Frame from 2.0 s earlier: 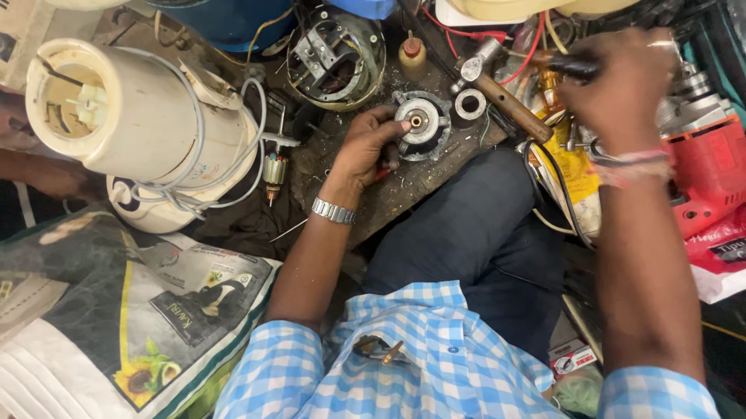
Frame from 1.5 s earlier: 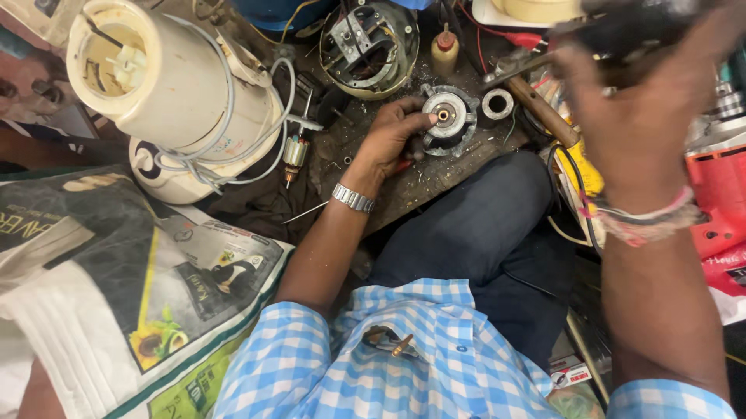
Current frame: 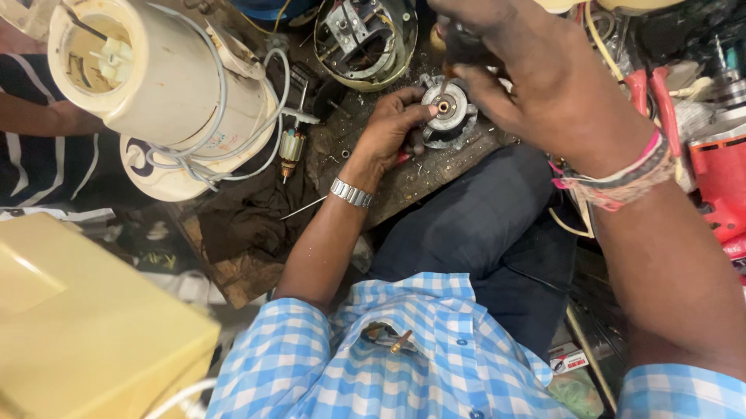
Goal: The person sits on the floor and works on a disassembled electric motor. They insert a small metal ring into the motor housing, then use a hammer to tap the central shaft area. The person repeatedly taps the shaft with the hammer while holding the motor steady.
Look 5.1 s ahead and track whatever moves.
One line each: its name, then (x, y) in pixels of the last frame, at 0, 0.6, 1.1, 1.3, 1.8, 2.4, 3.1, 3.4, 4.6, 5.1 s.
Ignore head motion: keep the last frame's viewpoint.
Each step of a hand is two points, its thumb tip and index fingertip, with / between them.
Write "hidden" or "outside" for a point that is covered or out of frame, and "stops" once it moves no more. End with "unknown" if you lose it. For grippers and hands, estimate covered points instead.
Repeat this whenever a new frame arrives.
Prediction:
black-handled screwdriver: (460, 47) (445, 48) (446, 39) (442, 34) (436, 38) (436, 40) (524, 50) (527, 49) (527, 55) (521, 57)
right hand: (460, 77)/(451, 3) (440, 72)/(421, 12) (443, 69)/outside (437, 73)/(439, 2) (437, 59)/outside (430, 68)/(443, 11) (496, 66)/(550, 15) (508, 72)/(559, 11) (512, 75)/(550, 25) (503, 76)/(541, 33)

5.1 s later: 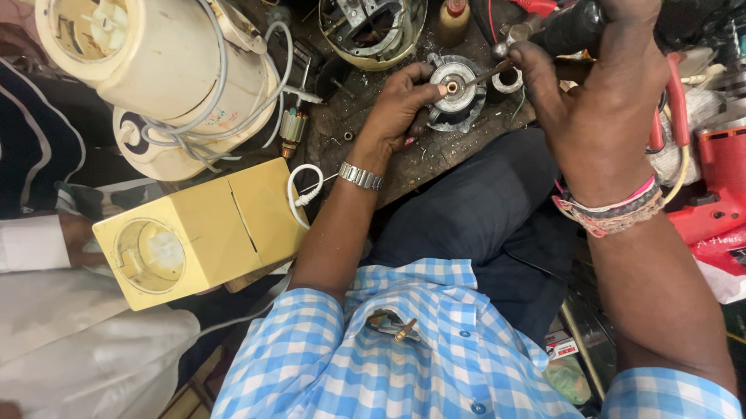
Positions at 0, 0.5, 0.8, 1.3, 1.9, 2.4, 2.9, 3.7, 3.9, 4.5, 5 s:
black-handled screwdriver: (552, 34) (510, 39) (510, 33) (505, 16) (514, 18) (517, 13) (494, 16) (436, 9) (511, 9) (511, 38) (499, 59)
left hand: (443, 86)/(440, 73) (440, 85)/(439, 71) (441, 84)/(441, 72) (440, 84)/(438, 69) (439, 83)/(441, 71) (440, 85)/(443, 74) (445, 85)/(441, 69) (445, 84)/(446, 70) (444, 84)/(439, 68) (447, 74)/(445, 95) (446, 75)/(446, 94)
right hand: (529, 55)/(580, 6) (491, 62)/outside (497, 65)/(523, 13) (496, 46)/outside (501, 51)/(541, 2) (507, 43)/outside (479, 52)/(495, 5) (433, 39)/(441, 4) (493, 39)/outside (493, 68)/outside (484, 84)/(487, 29)

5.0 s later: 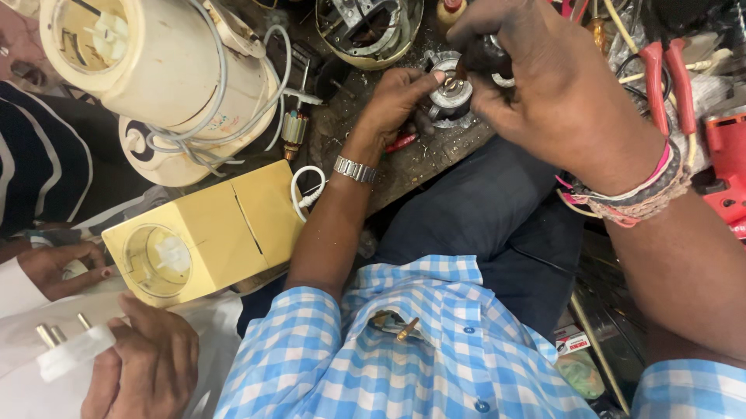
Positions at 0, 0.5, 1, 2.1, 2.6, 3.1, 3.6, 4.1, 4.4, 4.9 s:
black-handled screwdriver: (484, 56) (478, 63) (449, 47) (499, 8) (485, 33) (474, 47) hidden hidden hidden (470, 34)
right hand: (472, 81)/(469, 26) (472, 85)/(465, 31) (443, 83)/outside (487, 38)/outside (467, 48)/outside (457, 61)/outside (437, 92)/(406, 30) (439, 80)/(407, 18) (440, 80)/(421, 6) (455, 61)/outside

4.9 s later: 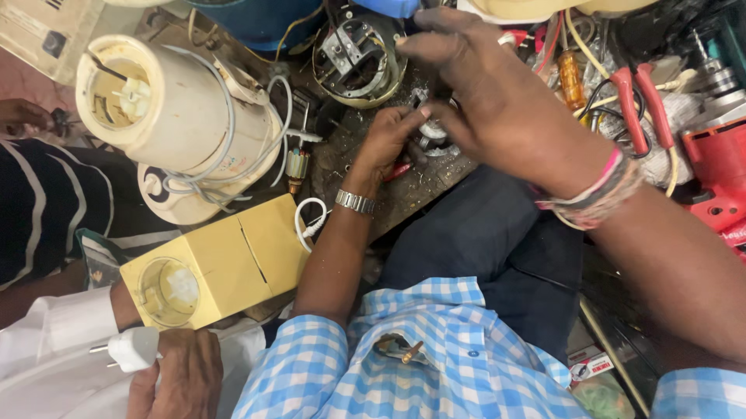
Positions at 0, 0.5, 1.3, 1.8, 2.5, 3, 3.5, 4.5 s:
black-handled screwdriver: (441, 86) (556, 37) (566, 80) (566, 80) (566, 80) (566, 80) hidden hidden
orange-handled screwdriver: (569, 74) (569, 74) (569, 74) (569, 74) (587, 72) (592, 83) (516, 105) (482, 82)
right hand: (432, 107)/(412, 43) (601, 46)/(634, 11) (578, 128)/(578, 93) (589, 99)/(607, 92) (585, 97)/(598, 97) (608, 111)/(631, 102) (603, 101)/(618, 66) (504, 90)/(490, 44)

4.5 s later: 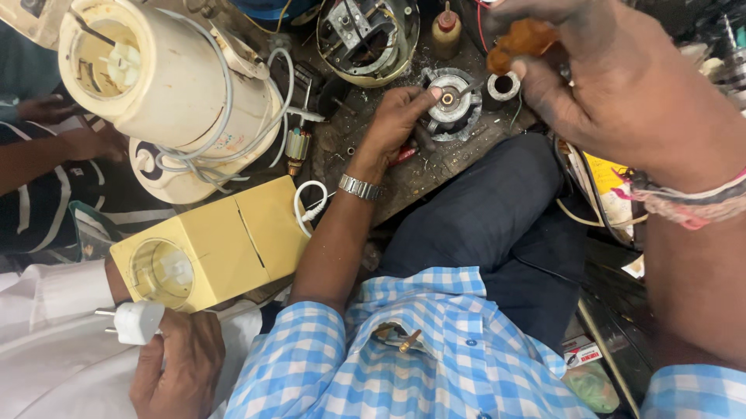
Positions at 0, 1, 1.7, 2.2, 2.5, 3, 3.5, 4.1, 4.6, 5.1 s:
orange-handled screwdriver: (513, 49) (498, 36) (491, 29) (491, 27) (489, 25) (476, 26) (492, 29) (484, 41) (494, 41) (484, 54)
right hand: (528, 64)/(520, 9) (507, 61)/(509, 17) (485, 60)/(495, 1) (501, 51)/(504, 9) (481, 56)/outside (474, 63)/outside (483, 55)/(516, 8) (479, 55)/outside (494, 59)/(536, 4) (484, 70)/(516, 16)

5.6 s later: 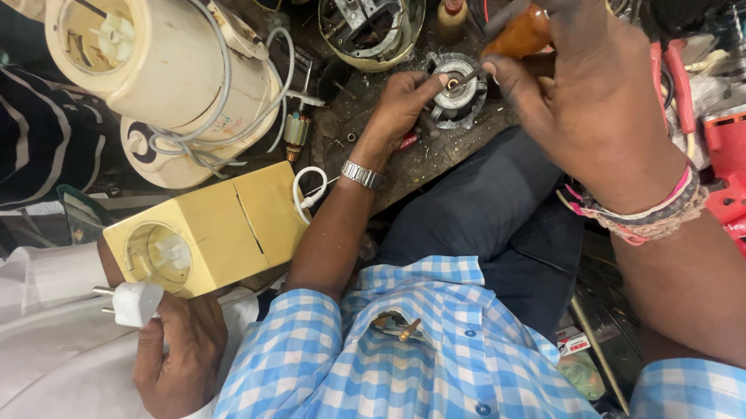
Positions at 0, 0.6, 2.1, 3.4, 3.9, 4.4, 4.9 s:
orange-handled screwdriver: (513, 38) (516, 41) (482, 31) (476, 27) (486, 39) (462, 34) (474, 32)
right hand: (498, 62)/(526, 6) (514, 68)/(531, 11) (487, 57)/(479, 3) (475, 52)/(463, 11) (489, 61)/(472, 29) (461, 60)/(458, 16) (480, 56)/(483, 12)

